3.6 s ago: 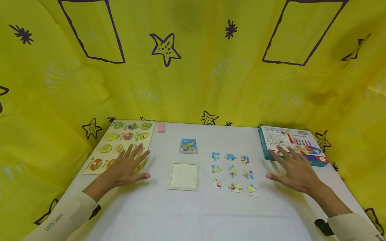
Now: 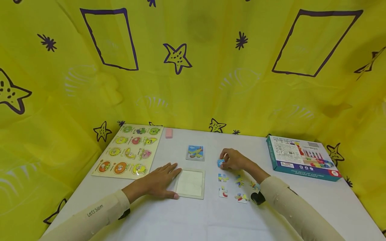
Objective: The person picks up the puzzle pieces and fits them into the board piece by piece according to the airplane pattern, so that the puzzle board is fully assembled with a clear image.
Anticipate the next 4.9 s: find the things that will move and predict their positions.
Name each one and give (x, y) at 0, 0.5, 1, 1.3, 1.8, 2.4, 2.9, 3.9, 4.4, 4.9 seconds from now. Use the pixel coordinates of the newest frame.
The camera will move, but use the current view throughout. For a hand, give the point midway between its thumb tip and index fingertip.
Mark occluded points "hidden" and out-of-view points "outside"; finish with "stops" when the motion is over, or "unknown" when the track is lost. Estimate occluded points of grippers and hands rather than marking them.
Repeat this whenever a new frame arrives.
blue sky corner puzzle piece: (221, 163) (215, 163) (206, 168) (201, 170) (195, 172) (187, 175) (185, 175) stops
right hand: (224, 164) (219, 167) (210, 168) (204, 169) (198, 171) (191, 173) stops

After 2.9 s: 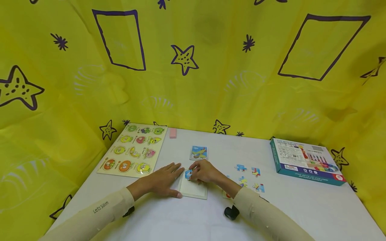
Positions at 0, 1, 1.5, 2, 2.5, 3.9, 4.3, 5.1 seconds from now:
right hand: (192, 175) (192, 176) (192, 175) (192, 174) (196, 175) (245, 168) (245, 169) (246, 171)

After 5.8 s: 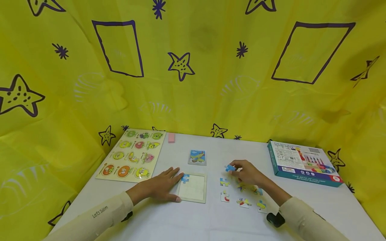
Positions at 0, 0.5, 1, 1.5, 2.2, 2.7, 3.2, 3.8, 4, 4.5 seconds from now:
blue sky edge puzzle piece: (230, 168) (219, 174) (209, 176) (201, 177) (193, 177) stops
right hand: (231, 171) (220, 176) (211, 178) (203, 177) (195, 178) (195, 180) (196, 180) (200, 179) (203, 179) (221, 174)

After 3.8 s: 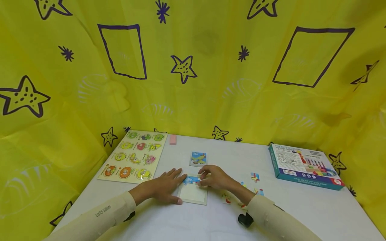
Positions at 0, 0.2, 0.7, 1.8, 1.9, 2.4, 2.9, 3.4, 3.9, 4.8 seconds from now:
blue, red and yellow corner puzzle piece: (255, 177) (255, 177) (255, 177) hidden hidden (256, 176) (256, 176) (253, 174) (240, 177) (218, 179)
right hand: (201, 180) (204, 180) (222, 176) (245, 174) (250, 174) (257, 178) (258, 178) (254, 174) (240, 178) (221, 180)

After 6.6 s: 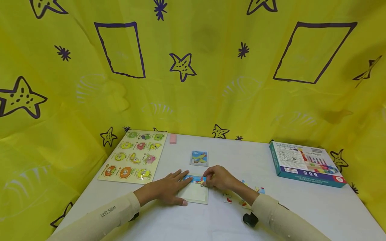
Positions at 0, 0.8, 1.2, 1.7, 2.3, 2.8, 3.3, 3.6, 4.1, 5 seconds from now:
right hand: (207, 182) (208, 183) (209, 182) (219, 181) (230, 184) (230, 185) (230, 185) (231, 186) (230, 187) (224, 183)

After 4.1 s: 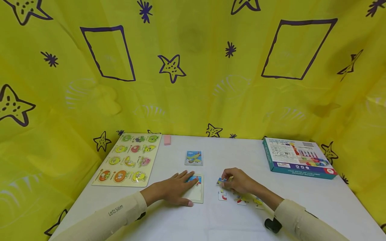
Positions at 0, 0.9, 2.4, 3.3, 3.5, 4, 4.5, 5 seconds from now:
blue, yellow and white edge puzzle piece: (221, 182) (215, 179) (194, 188) (181, 186) stops
right hand: (224, 185) (218, 181) (198, 186) (185, 187) (185, 186) (186, 188) (187, 187) (200, 185)

